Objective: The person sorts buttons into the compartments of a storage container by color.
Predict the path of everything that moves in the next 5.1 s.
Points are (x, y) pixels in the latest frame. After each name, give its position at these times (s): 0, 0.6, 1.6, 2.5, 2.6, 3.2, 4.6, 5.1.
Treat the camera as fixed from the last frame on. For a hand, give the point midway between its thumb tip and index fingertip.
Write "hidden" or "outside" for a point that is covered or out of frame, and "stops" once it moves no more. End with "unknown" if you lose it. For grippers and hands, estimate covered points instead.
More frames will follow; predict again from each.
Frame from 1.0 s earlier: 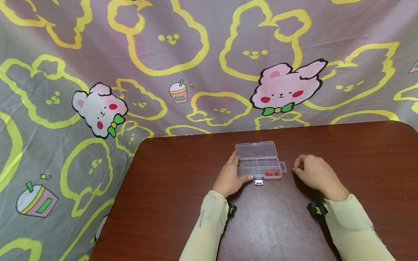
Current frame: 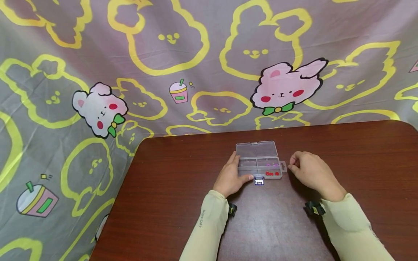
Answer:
right hand: (291, 166) (285, 165) (267, 164) (258, 165) (258, 165) (256, 165) (260, 164) (266, 166)

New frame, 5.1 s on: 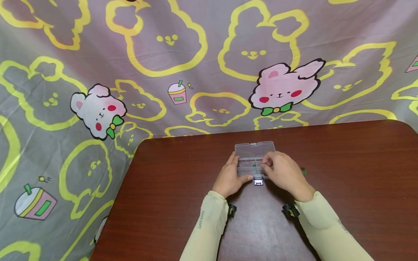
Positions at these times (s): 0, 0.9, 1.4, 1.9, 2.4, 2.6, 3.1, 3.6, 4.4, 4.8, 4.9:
right hand: (264, 166) (281, 169) (291, 172) (299, 172) (301, 174) (300, 174) (301, 177) (300, 177) (296, 177) stops

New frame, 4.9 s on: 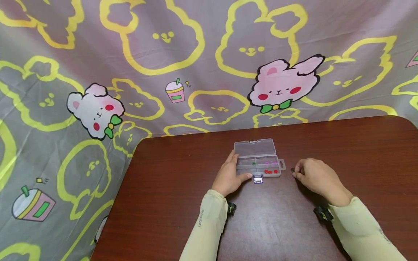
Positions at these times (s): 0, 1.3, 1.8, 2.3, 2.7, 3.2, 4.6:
right hand: (296, 175) (294, 172) (290, 169) (285, 167) (280, 166) (273, 165) (257, 164)

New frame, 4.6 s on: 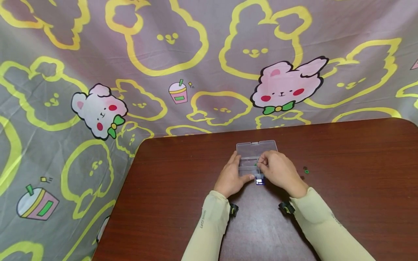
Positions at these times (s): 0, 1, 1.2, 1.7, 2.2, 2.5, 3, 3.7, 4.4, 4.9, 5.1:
right hand: (260, 166) (254, 165) (253, 164) (252, 164) (252, 164) (253, 164) (257, 164) (265, 163) (280, 165) (291, 166) (295, 167)

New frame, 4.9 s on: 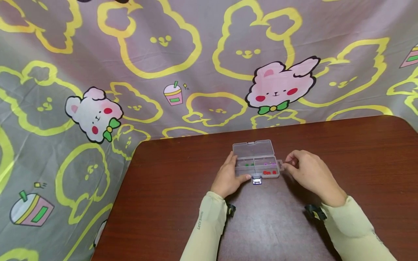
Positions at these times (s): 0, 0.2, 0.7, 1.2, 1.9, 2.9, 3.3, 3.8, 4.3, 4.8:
right hand: (286, 165) (290, 166) (299, 167) (302, 169) (304, 173) (305, 173) (305, 173) (305, 171) (302, 170) (297, 169)

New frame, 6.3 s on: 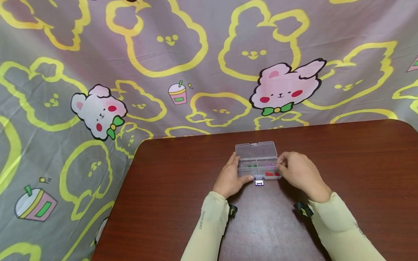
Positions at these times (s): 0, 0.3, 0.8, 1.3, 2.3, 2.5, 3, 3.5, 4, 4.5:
right hand: (279, 166) (274, 166) (267, 166) (262, 165) (255, 165) (255, 165) (255, 165) (255, 165) (259, 164) (265, 164)

